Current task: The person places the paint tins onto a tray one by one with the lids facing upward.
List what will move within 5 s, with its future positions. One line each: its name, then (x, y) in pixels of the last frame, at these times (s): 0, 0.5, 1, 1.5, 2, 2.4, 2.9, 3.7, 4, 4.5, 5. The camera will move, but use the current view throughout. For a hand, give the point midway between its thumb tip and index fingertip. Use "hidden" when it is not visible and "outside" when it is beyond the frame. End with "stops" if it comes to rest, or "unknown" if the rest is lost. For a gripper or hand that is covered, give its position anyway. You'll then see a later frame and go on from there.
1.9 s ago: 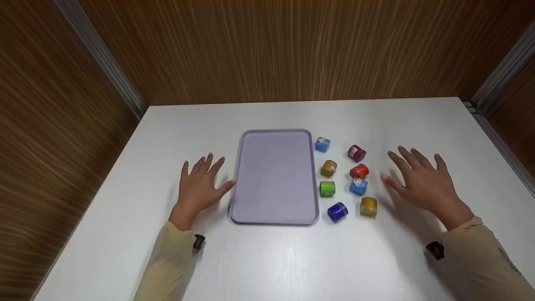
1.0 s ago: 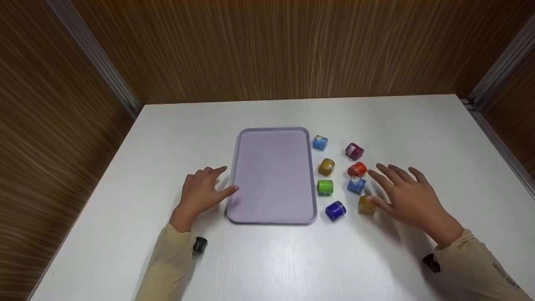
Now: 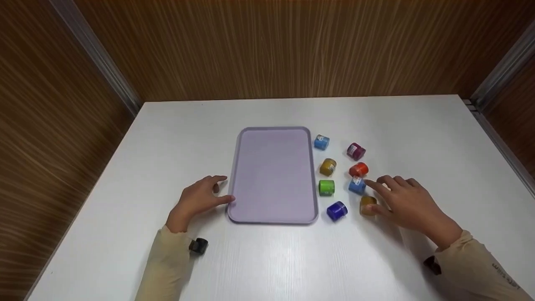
yellow paint tin: (367, 206) (367, 206) (367, 206) (367, 206) (366, 206) (366, 204) (370, 202) (375, 198) stops
right hand: (369, 194) (368, 198) (370, 205) (371, 206) (371, 206) (371, 204) (376, 200) (380, 197) stops

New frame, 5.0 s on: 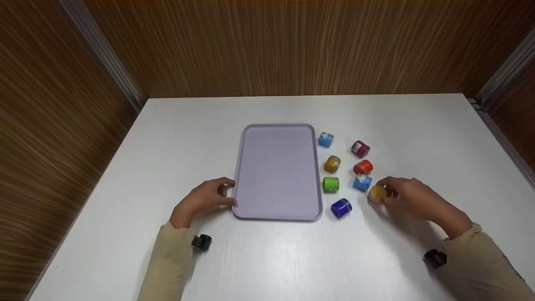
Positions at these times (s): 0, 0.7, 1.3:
yellow paint tin: (377, 195) (353, 181) (318, 176)
right hand: (383, 193) (357, 180) (322, 176)

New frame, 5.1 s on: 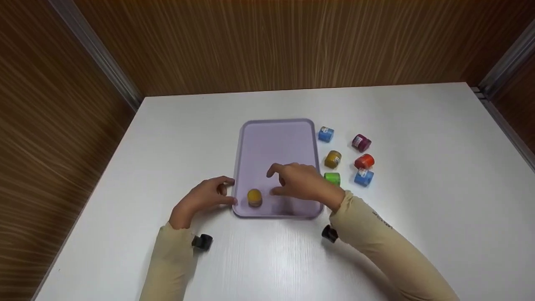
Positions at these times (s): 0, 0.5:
right hand: (275, 183) (303, 183)

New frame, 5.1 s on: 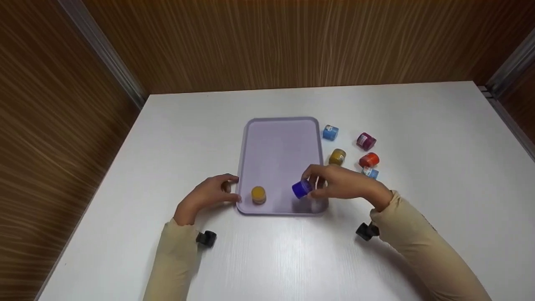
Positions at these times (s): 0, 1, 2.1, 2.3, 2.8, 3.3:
dark blue paint tin: (303, 188) (284, 194) (279, 195) stops
right hand: (311, 187) (289, 191) (285, 193) (284, 193) (284, 192) (303, 182)

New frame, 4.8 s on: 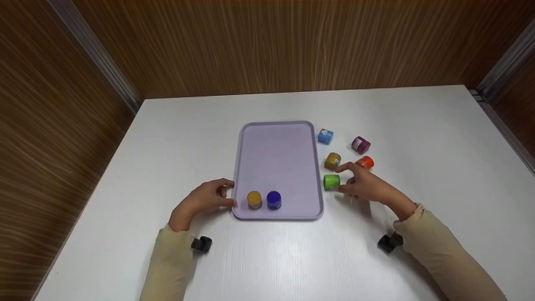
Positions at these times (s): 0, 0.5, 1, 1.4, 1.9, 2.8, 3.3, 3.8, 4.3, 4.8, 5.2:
green paint tin: (331, 182) (331, 182) (332, 183) (331, 184) (328, 183) (309, 190) (299, 196) (297, 198) stops
right hand: (340, 178) (339, 181) (338, 183) (337, 185) (334, 184) (316, 190) (306, 196) (303, 198) stops

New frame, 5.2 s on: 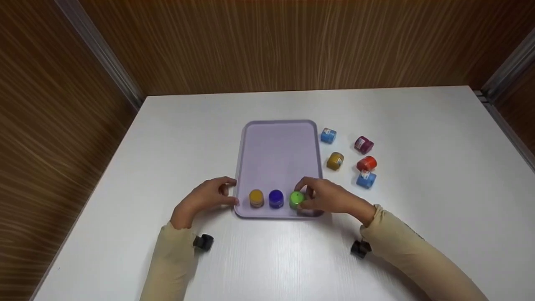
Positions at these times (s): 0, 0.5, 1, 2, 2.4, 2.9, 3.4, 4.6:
right hand: (303, 198) (303, 199) (319, 186) (368, 177) (376, 178) (375, 180) (372, 179) (371, 182)

